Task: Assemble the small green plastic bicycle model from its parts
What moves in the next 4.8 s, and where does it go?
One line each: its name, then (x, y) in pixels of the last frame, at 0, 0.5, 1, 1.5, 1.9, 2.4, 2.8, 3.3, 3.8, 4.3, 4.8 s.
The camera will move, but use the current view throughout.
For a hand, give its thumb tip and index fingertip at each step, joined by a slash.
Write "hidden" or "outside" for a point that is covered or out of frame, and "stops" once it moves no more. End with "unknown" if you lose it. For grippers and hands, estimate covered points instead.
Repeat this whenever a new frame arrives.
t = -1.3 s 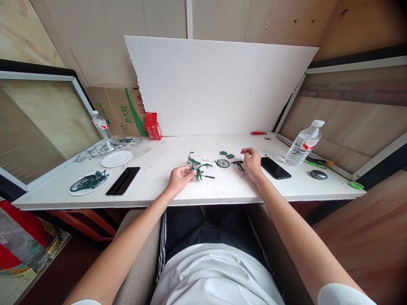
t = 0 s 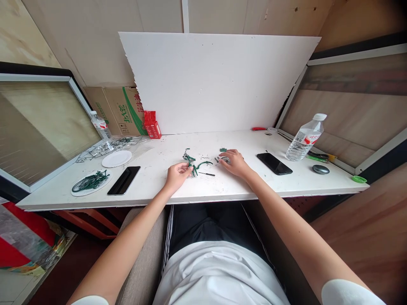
curved green model fender: (204, 163) (208, 157) (205, 161) (208, 163) (211, 155) (215, 155) (210, 161) (206, 167) (201, 168) (197, 171) (196, 172)
right hand: (219, 161)/(218, 157) (209, 166)/(207, 168) (210, 164)/(206, 158) (213, 163)/(205, 159) (210, 159)/(209, 158) (211, 160)/(210, 158) (205, 166)/(201, 164) (203, 167)/(198, 168) (202, 167)/(197, 165) (200, 172)/(195, 172) (198, 173)/(196, 174)

